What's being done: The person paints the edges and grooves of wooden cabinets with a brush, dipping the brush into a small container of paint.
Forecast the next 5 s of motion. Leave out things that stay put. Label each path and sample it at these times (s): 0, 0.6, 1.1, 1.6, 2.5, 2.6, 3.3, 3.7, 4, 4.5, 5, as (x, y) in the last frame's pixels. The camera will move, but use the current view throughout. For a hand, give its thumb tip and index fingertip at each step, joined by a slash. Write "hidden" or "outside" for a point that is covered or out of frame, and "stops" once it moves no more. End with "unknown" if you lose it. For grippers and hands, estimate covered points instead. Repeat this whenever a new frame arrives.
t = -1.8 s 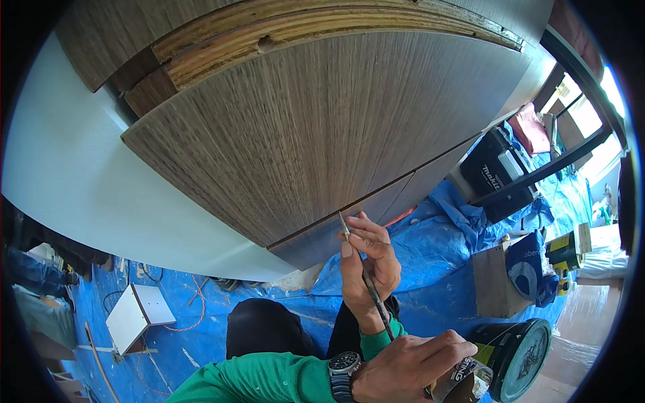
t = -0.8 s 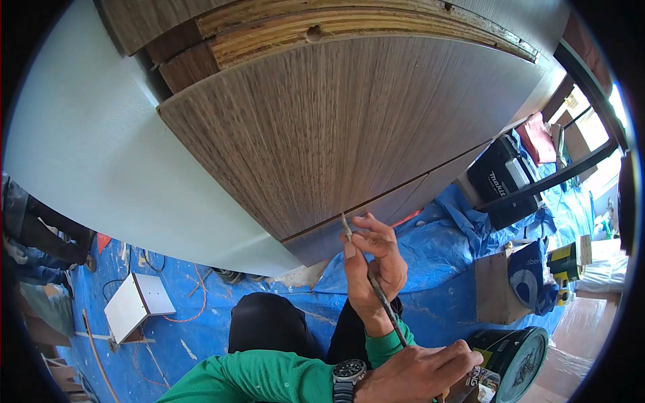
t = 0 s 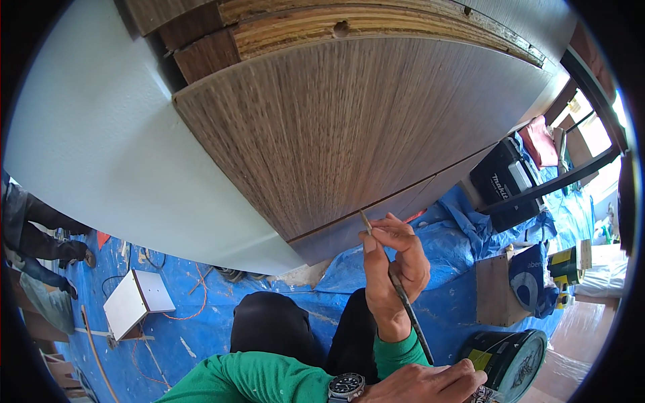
thin dark-handled paintbrush: (398, 287) (390, 286) (385, 290) (378, 294) (431, 299) (449, 298) (553, 342) (553, 342) (559, 339) (544, 338) (381, 292)
small cut can of brown paint: (482, 397) (480, 398) (482, 397) (483, 397) (495, 383) (503, 375) (463, 320) (474, 331) (471, 336) (452, 306) (426, 373)
left hand: outside/(478, 380) outside/(481, 379) outside/(483, 382) outside/(484, 382) (487, 394)/(503, 349) (484, 387)/(502, 339) (442, 324)/(476, 288) (457, 336)/(488, 303) (455, 341)/(482, 311) (449, 313)/(458, 278) (417, 362)/(425, 338)
right hand: (363, 242)/(371, 235) (357, 241)/(364, 234) (351, 247)/(357, 243) (344, 249)/(349, 245) (404, 275)/(414, 270) (423, 282)/(433, 278) (515, 346)/(522, 340) (515, 351)/(519, 344) (528, 350)/(533, 342) (521, 333)/(526, 327) (388, 290)/(389, 279)

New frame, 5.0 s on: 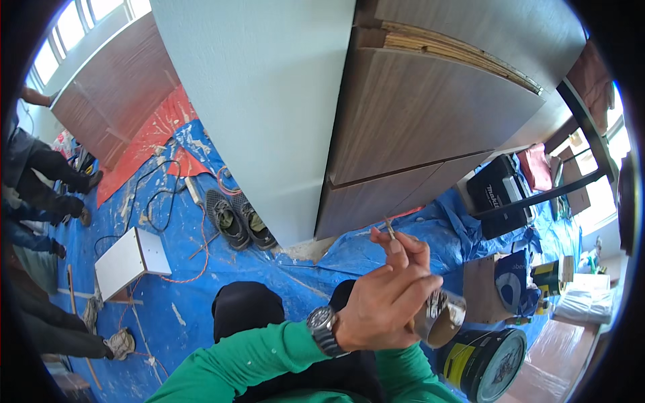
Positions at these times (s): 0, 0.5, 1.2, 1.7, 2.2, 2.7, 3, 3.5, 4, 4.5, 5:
thin dark-handled paintbrush: (397, 248) (377, 249) (362, 249) (360, 247) (365, 248) (363, 247) (358, 250) (358, 250) (355, 248) stops
small cut can of brown paint: (437, 316) (396, 346) (397, 344) (399, 341) stops
left hand: (427, 311)/(440, 277) (383, 350)/(399, 305) (385, 352)/(401, 302) (386, 352)/(402, 300) (387, 350)/(404, 299) (387, 350)/(405, 300) (386, 347)/(405, 301) (386, 347)/(404, 303) (386, 348)/(404, 299) stops
right hand: (403, 246)/(404, 238) (369, 212)/(369, 212) (350, 212)/(353, 210) (346, 215)/(350, 213) (349, 217)/(353, 214) (352, 214)/(355, 209) (348, 218)/(351, 212) (346, 218)/(352, 212) (339, 219)/(348, 212) (343, 218)/(350, 210) (338, 218)/(344, 214)

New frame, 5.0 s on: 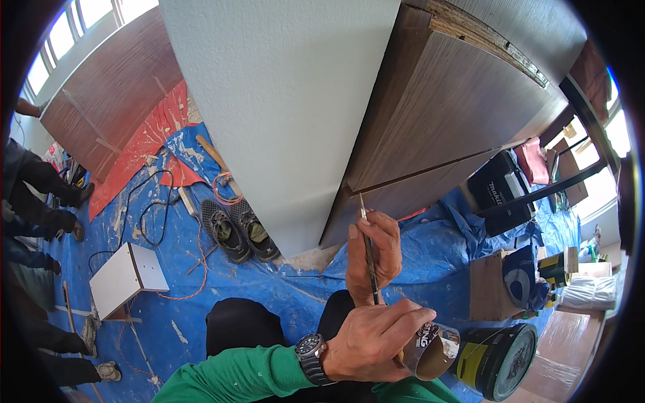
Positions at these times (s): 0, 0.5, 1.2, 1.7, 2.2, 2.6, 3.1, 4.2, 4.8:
thin dark-handled paintbrush: (370, 257) (369, 256) (363, 256) (363, 257) (369, 255) (383, 253) (394, 249) (428, 265) (426, 237)
small cut can of brown paint: (430, 351) (431, 348) (431, 347) (433, 348) (431, 347) (432, 344) (431, 346) (444, 360) (444, 369)
left hand: (415, 358)/(432, 306) (416, 357)/(432, 305) (418, 357)/(432, 304) (411, 352)/(432, 306) (412, 354)/(432, 304) (419, 354)/(434, 302) (425, 358)/(432, 303) (421, 361)/(440, 321) (427, 369)/(442, 331)
right hand: (351, 227)/(359, 223) (350, 229)/(355, 223) (344, 229)/(347, 224) (345, 232)/(346, 224) (350, 231)/(351, 224) (362, 229)/(366, 222) (375, 221)/(379, 215) (401, 249)/(393, 200) (396, 227)/(379, 186)

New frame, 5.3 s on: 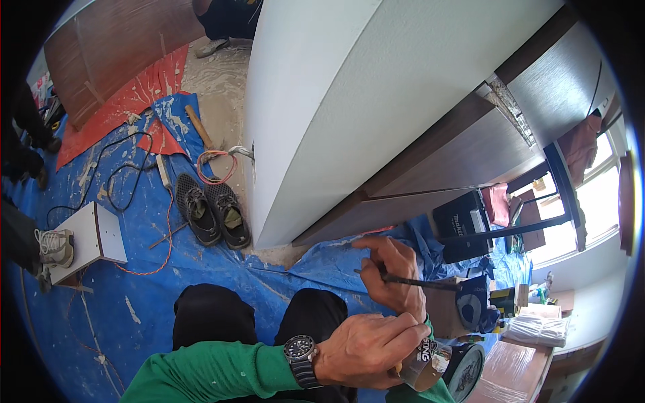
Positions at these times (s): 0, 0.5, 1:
thin dark-handled paintbrush: (405, 281) (412, 297) (439, 327)
small cut can of brown paint: (424, 364) (408, 343) (399, 255)
left hand: (404, 362)/(424, 328) (401, 347)/(418, 307) (417, 270)/(408, 241)
right hand: (371, 263)/(359, 243) (397, 277)/(395, 256) (442, 317)/(449, 296)

